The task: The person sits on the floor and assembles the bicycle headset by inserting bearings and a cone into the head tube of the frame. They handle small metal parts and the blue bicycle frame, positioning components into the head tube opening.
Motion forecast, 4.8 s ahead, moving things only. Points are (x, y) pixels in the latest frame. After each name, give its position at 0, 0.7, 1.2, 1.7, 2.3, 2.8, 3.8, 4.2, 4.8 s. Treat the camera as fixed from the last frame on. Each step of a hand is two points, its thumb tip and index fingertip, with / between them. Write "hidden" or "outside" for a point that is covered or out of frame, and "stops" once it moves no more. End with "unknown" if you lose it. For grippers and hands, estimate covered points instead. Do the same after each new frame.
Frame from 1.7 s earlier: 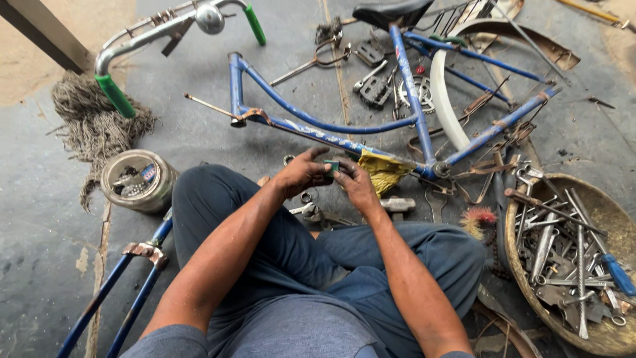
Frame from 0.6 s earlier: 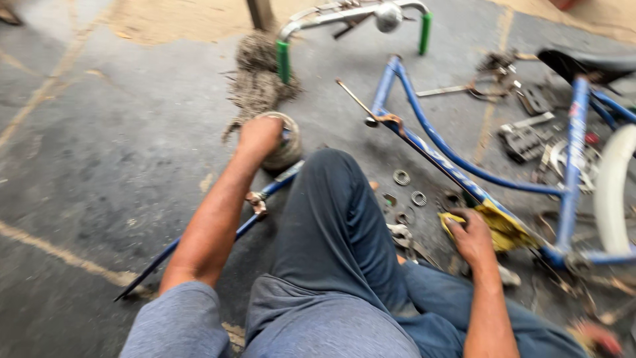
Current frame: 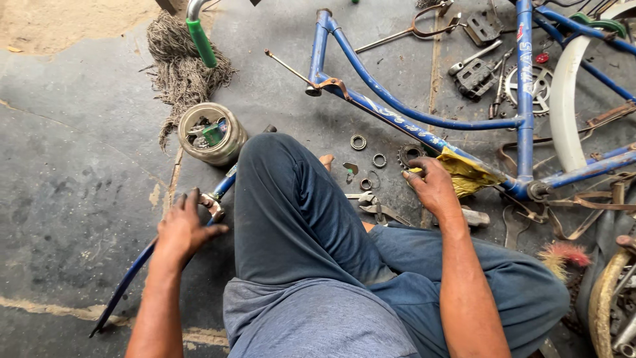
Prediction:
blue bicycle fork: (211, 206) (208, 213) (200, 218) (267, 246) (262, 237) (262, 240) (263, 232) (258, 241) (322, 253)
caged ball bearing ring: (380, 160) (380, 160) (380, 160) (380, 160) (380, 160) hidden hidden hidden (499, 132)
left hand: (225, 226)/(193, 186) (216, 235)/(192, 190) (215, 241)/(177, 192) (262, 269)/(255, 205) (268, 272)/(241, 204) (273, 277)/(245, 209) (275, 264)/(253, 200) (271, 279)/(246, 202) (319, 297)/(311, 186)
right hand: (405, 175)/(412, 162) (409, 176)/(416, 164) (406, 176)/(413, 165) (407, 175)/(413, 164) (386, 178)/(399, 152) (377, 167)/(386, 138) (402, 153)/(401, 149) (416, 148)/(413, 147) (529, 139)/(513, 127)

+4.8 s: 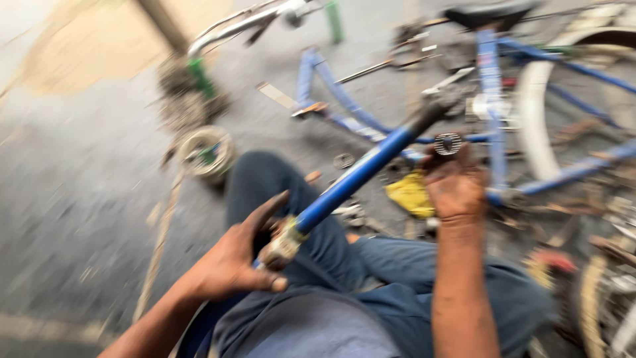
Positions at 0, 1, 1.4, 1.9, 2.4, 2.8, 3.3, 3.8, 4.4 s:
blue bicycle fork: (282, 246) (308, 255) (309, 250) (312, 236) (320, 209) (314, 193) (300, 197) stops
caged ball bearing ring: (447, 143) (458, 146) (443, 149) (388, 166) (332, 192) (326, 178) (311, 182) (311, 187) (314, 189)
left hand: (284, 291)/(281, 195) (318, 295)/(306, 210) (319, 291)/(307, 204) (319, 275)/(301, 187) (326, 248)/(304, 162) (317, 229)/(306, 153) (298, 225)/(303, 166) (299, 223)/(306, 172) (286, 218)/(314, 177)
right hand: (472, 148)/(459, 138) (468, 159)/(465, 124) (457, 161)/(451, 125) (399, 176)/(390, 137) (348, 200)/(332, 158) (366, 173)/(340, 148) (395, 214)/(396, 212) (374, 215)/(377, 214) (343, 212)/(344, 208)

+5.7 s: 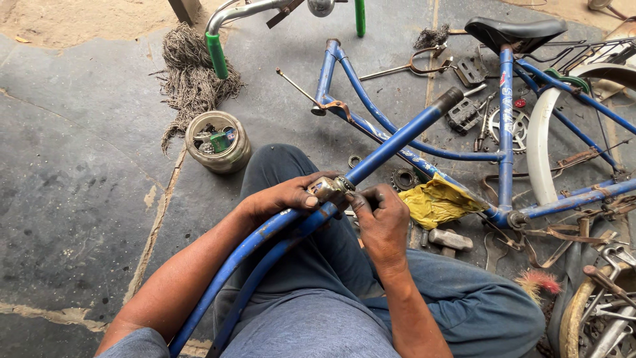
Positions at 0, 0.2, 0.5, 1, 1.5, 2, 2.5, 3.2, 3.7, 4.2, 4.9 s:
thin metal ring: (354, 197) (354, 195) hidden hidden hidden hidden hidden hidden hidden (357, 165) (380, 147)
left hand: (313, 205)/(348, 183) (307, 199)/(346, 184) (303, 198)/(346, 185) (307, 193)/(349, 177) (304, 194)/(348, 177) (303, 195)/(348, 172) (301, 193)/(346, 172) (302, 197)/(346, 174) (303, 198)/(346, 173) (304, 200)/(348, 178) (304, 205)/(345, 187)
right hand: (350, 196)/(361, 200) (340, 195)/(352, 197) (372, 181)/(359, 167) (341, 184)/(337, 162) (348, 175)/(337, 158) (358, 178)/(343, 162) (343, 190)/(336, 158) (347, 187)/(337, 159) (346, 186)/(336, 169) (365, 174)/(356, 158) (389, 152)/(375, 148)

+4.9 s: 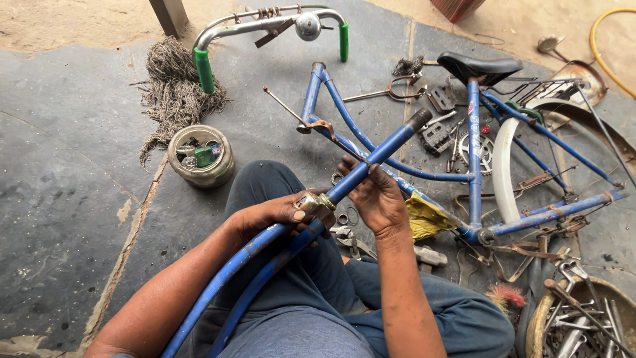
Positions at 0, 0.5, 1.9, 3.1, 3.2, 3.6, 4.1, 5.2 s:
blue bicycle frame: (468, 177) (468, 177) (468, 177) (468, 177) (468, 177) (468, 177) (468, 177) (485, 169)
caged ball bearing ring: (327, 201) (326, 205) (325, 208) (328, 195) (329, 193) (323, 185) (315, 180) (330, 188)
thin metal ring: (368, 162) (408, 136) (433, 157) (369, 206) (366, 201) hidden hidden (373, 224)
left hand: (300, 216)/(335, 200) (301, 224)/(335, 202) (301, 227)/(330, 198) (298, 203)/(333, 189) (296, 201)/(334, 192) (282, 189)/(333, 197) (268, 171)/(331, 185) (304, 182)/(331, 201)
right hand: (376, 168)/(363, 163) (418, 136)/(405, 141) (447, 161)/(433, 149) (369, 207)/(373, 203) (364, 198)/(369, 195) (311, 138)/(324, 119) (306, 100)/(307, 69) (473, 203)/(485, 198)

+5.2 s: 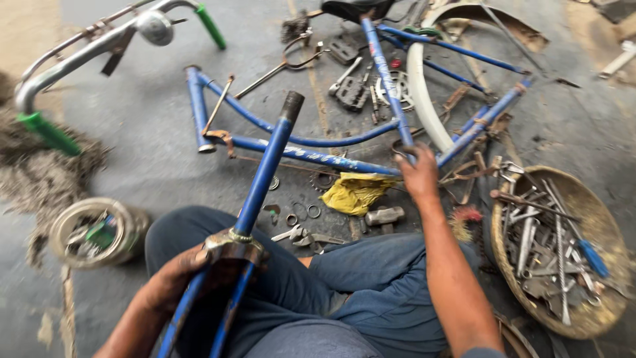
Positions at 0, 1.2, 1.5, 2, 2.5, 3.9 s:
blue bicycle fork: (235, 248) (235, 286) (280, 222) stops
blue bicycle frame: (396, 122) (399, 130) (398, 138) (401, 134) (407, 124) (481, 128)
caged ball bearing ring: (240, 236) (245, 274) (250, 281) hidden hidden hidden
crumpled yellow bag: (358, 192) (401, 195) (405, 201) (380, 200) stops
left hand: (203, 255)/(253, 241) (223, 290)/(207, 259) (225, 232)/(208, 203) (223, 120)/(210, 133) (219, 100)/(213, 111) unknown
right hand: (398, 158)/(406, 149) (434, 205)/(436, 200) (435, 174)/(440, 172) (392, 150)/(404, 150) (398, 140)/(403, 140) (469, 124)/(461, 130)

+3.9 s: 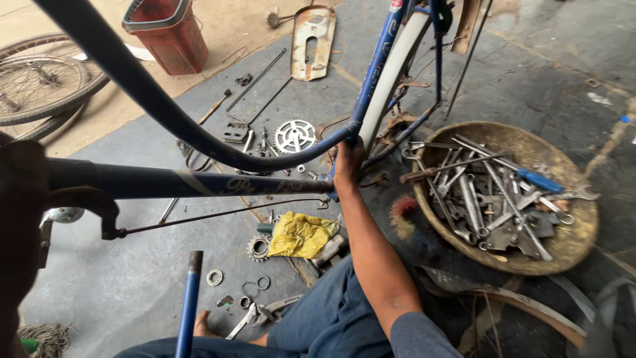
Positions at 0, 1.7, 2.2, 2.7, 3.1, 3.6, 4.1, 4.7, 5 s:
blue bicycle fork: (189, 313) (189, 313) outside outside outside outside outside (102, 352) (142, 333)
blue bicycle frame: (348, 130) (228, 227) (249, 220) (282, 184) (282, 184) (235, 211) (213, 235) (217, 227) (218, 225)
caged ball bearing ring: hidden hidden outside outside outside outside outside outside (109, 354)
right hand: (340, 132)/(341, 138) (141, 16)/(116, 5) outside/(160, 3) (207, 6)/(191, 36) (180, 18)/(171, 44) (151, 1)/(165, 25) (87, 11)/(126, 32) (105, 4)/(138, 29) outside/(135, 21)

